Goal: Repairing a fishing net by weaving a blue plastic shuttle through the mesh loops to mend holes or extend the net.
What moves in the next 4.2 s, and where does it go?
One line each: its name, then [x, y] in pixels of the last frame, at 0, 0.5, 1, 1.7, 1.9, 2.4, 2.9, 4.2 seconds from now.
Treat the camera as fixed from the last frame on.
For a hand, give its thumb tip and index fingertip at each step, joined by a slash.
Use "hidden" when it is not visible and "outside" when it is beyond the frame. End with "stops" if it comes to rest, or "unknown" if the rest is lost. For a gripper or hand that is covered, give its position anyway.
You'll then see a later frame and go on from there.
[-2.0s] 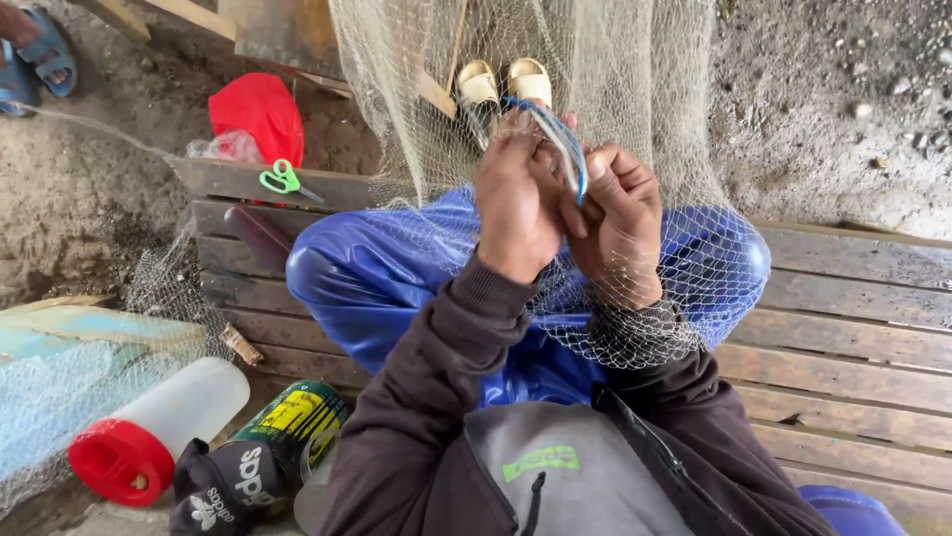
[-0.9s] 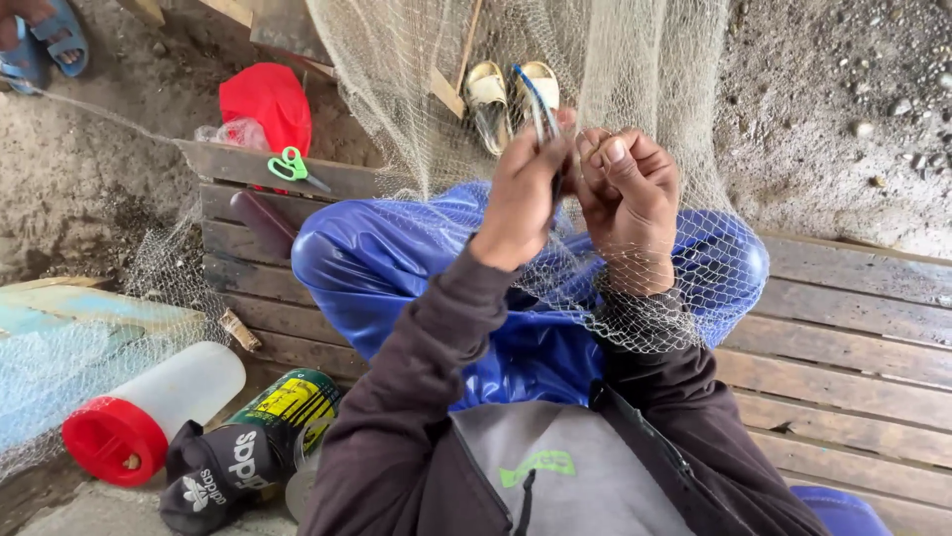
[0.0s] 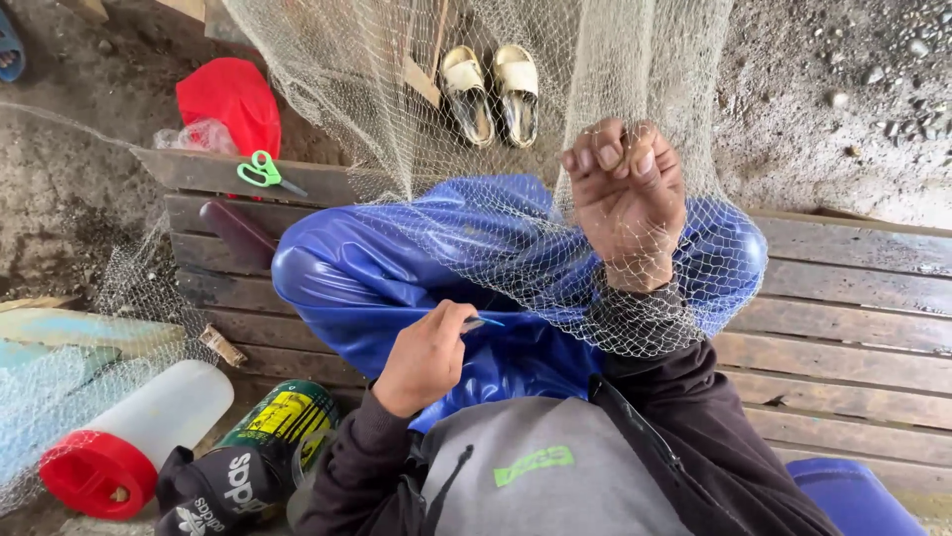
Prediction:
blue plastic netting shuttle: [470, 323] [456, 251] [204, 321] [116, 405] [103, 406] [506, 352] hidden hidden
white mesh fishing net: [573, 141] [567, 148] [506, 182] [477, 186] [477, 198] [503, 208] [499, 195] [489, 163]
left hand: [455, 335]/[473, 320] [437, 214]/[474, 203] [212, 291]/[221, 295] [174, 370]/[176, 412] [151, 379]/[159, 418] [494, 349]/[496, 322] [213, 335]/[231, 336] [297, 295]/[302, 289]
right hand: [643, 146]/[632, 172] [631, 141]/[624, 164] [560, 172]/[564, 200] [492, 213]/[497, 226] [493, 217]/[493, 236] [570, 175]/[561, 194] [555, 200]/[561, 226] [499, 154]/[505, 177]

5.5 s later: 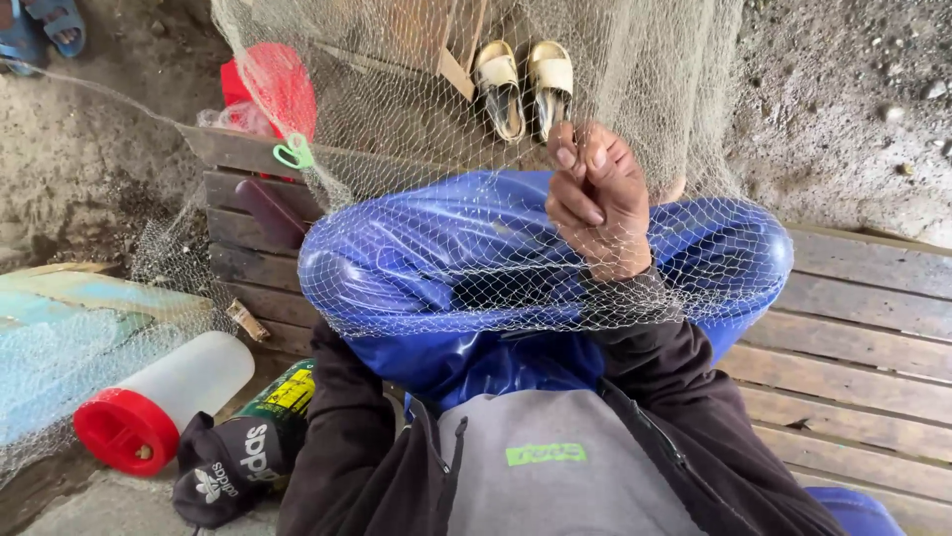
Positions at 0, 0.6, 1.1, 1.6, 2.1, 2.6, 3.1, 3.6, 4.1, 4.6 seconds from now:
blue plastic netting shuttle: hidden hidden hidden hidden hidden hidden hidden hidden [488, 370] [501, 161]
white mesh fishing net: [528, 161] [514, 184] [519, 190] [517, 161] [543, 146] [582, 163] [563, 167] [532, 163] [537, 155] [546, 140]
left hand: [281, 268]/[305, 241] [269, 299]/[280, 275] [265, 309]/[268, 290] [259, 274]/[257, 262] [469, 327]/[527, 311] [808, 316]/[790, 322] [752, 364]/[755, 363] [527, 347]/[528, 341] [491, 374]/[500, 376] [539, 159]/[550, 163]
right hand: [591, 140]/[591, 169] [562, 191]/[565, 205] [581, 191]/[574, 205] [554, 145]/[560, 162] [557, 126]/[561, 145] [573, 147]/[571, 156] [605, 160]/[603, 168] [584, 135]/[584, 154] [606, 124]/[601, 146] [599, 124]/[594, 136]

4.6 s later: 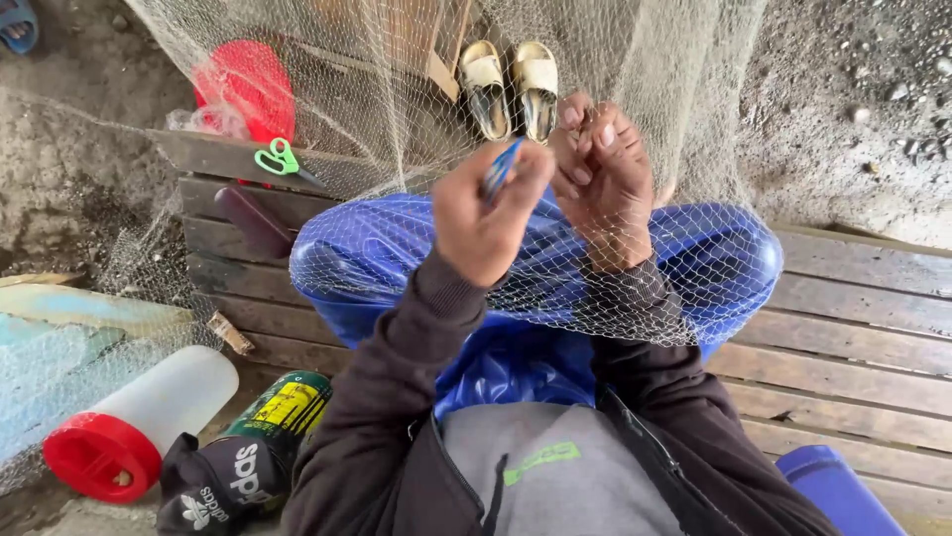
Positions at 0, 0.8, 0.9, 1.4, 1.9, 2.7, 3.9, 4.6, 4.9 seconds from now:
blue plastic netting shuttle: [500, 168] [447, 265] [401, 267] [532, 131] [543, 134] [509, 358] [555, 139] [475, 310] [496, 331]
white mesh fishing net: [543, 146] [538, 148] [539, 151] [550, 150] [576, 123] [552, 155] [574, 113] [567, 142] [567, 147]
left hand: [540, 167]/[549, 169] [458, 287]/[465, 254] [407, 257]/[430, 236] [512, 144]/[519, 130] [538, 153]/[557, 115] [507, 354]/[521, 353] [547, 156]/[547, 105] [487, 310]/[478, 267] [512, 325]/[514, 302]
right hand: [597, 129]/[592, 141] [612, 130]/[605, 158] [613, 132]/[612, 158] [613, 132]/[612, 155] [614, 132]/[608, 155] [605, 139]/[602, 160] [612, 136]/[609, 152] [635, 121]/[630, 133] [646, 125]/[637, 139]

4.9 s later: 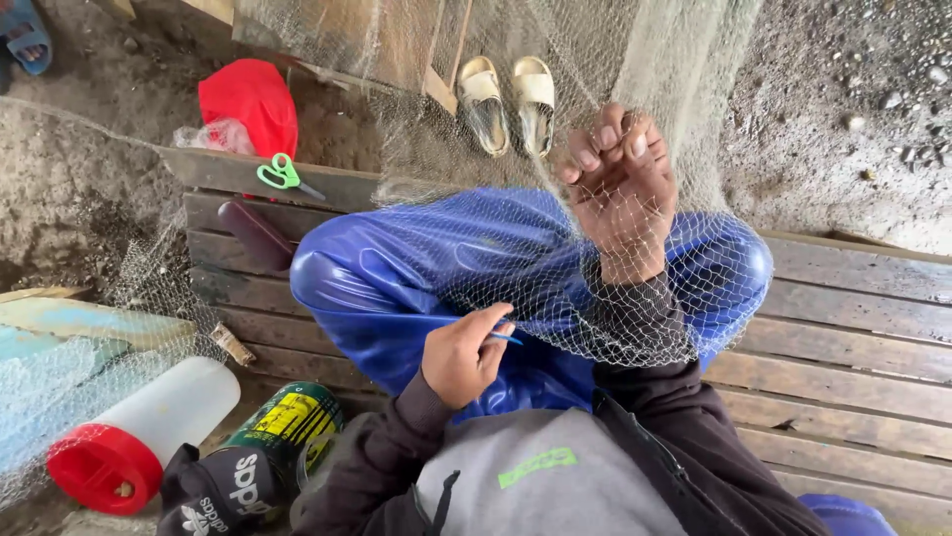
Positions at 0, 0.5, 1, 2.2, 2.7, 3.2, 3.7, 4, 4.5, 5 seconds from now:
blue plastic netting shuttle: [494, 337] [496, 351] [437, 340] [450, 332] [415, 338] [547, 245] [561, 157] [565, 159] [594, 188] [585, 346]
white mesh fishing net: [558, 156] [561, 183] [563, 176] [565, 162] [585, 158] [612, 161] [622, 139] [613, 130] [604, 125] [591, 152]
left hand: [509, 331]/[512, 309] [501, 350]/[510, 332] [453, 324]/[448, 356] [472, 314]/[465, 340] [441, 322]/[433, 346] [547, 250]/[564, 230] [530, 160]/[566, 142] [538, 157]/[568, 144] [610, 218]/[631, 190] [593, 345]/[608, 353]
right hand: [633, 134]/[625, 148] [633, 160]/[634, 174] [607, 179]/[596, 199] [582, 196]/[580, 214] [612, 182]/[609, 198] [633, 181]/[631, 196] [636, 169]/[630, 187] [624, 174]/[618, 192] [616, 184]/[605, 190] [648, 169]/[643, 189]

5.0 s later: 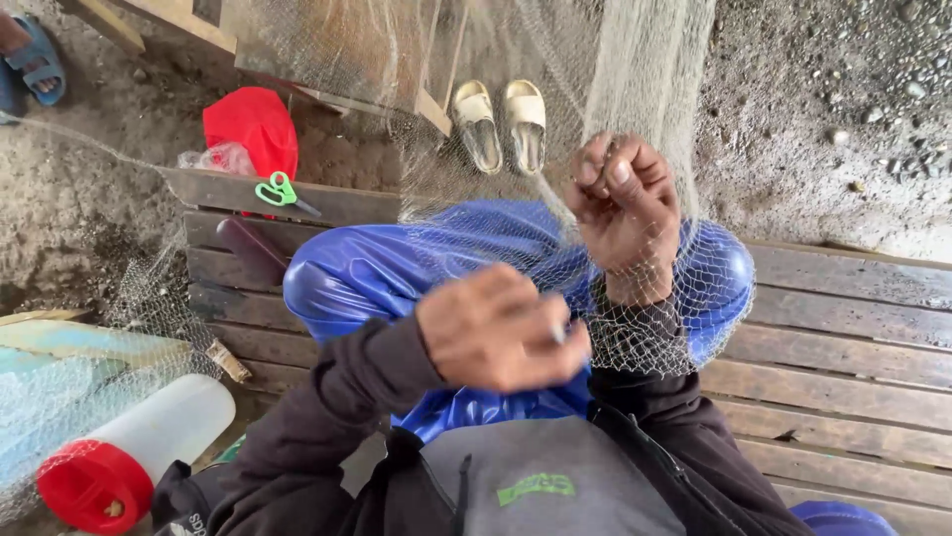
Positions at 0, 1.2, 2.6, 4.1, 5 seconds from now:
blue plastic netting shuttle: [558, 332] [557, 187] [509, 293] [533, 192] [466, 357]
white mesh fishing net: [562, 149] [585, 146] [571, 154] [560, 157] [554, 159]
left hand: [565, 331]/[581, 339] [539, 194]/[560, 179] [542, 311]/[569, 285] [540, 184]/[547, 186] [488, 409]/[509, 383]
right hand: [616, 163]/[613, 183] [625, 161]/[613, 178] [607, 168]/[604, 191] [613, 185]/[597, 207] [586, 188]/[586, 195]

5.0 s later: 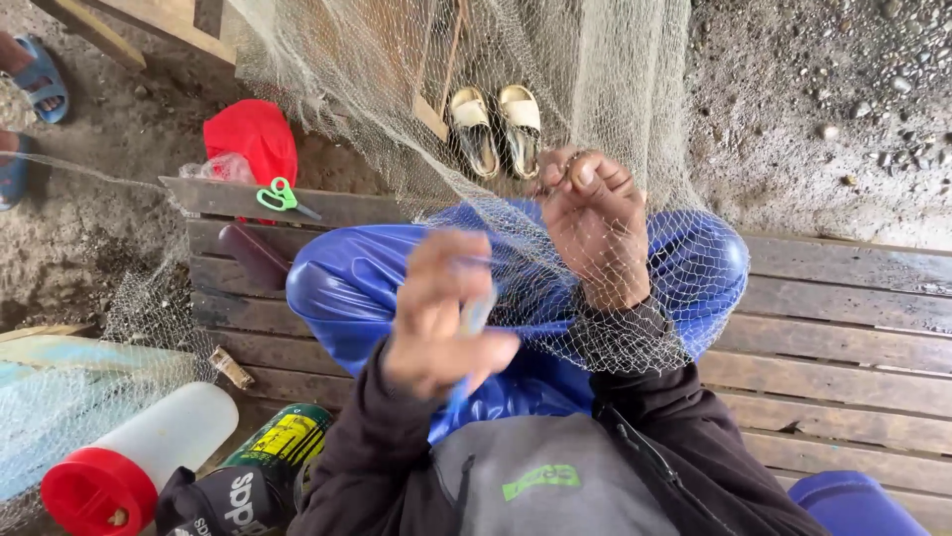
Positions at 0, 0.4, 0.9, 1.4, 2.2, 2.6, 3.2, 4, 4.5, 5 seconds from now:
blue plastic netting shuttle: [470, 335] [407, 353] [461, 343] [484, 369] [479, 371] [458, 367] [455, 353] [454, 340] [443, 340] [443, 334]
white mesh fishing net: [547, 149] [524, 157] [527, 158] [532, 157] [534, 150] [539, 142] [534, 142] [567, 132] [559, 139] [552, 144]
left hand: [493, 381]/[513, 360] [400, 379]/[419, 388] [462, 341]/[463, 292] [503, 348]/[509, 327] [508, 361]/[487, 375] [471, 336]/[462, 374] [469, 325]/[464, 365] [448, 292]/[439, 334] [455, 304]/[449, 343] [460, 305]/[455, 341]
right hand: [579, 175]/[580, 183] [542, 183]/[542, 195] [558, 164]/[560, 175] [572, 159]/[572, 174] [576, 155]/[575, 167] [570, 163]/[571, 177] [554, 162]/[553, 175] [651, 192]/[637, 182] [583, 183]/[580, 193] [575, 182]/[576, 190]

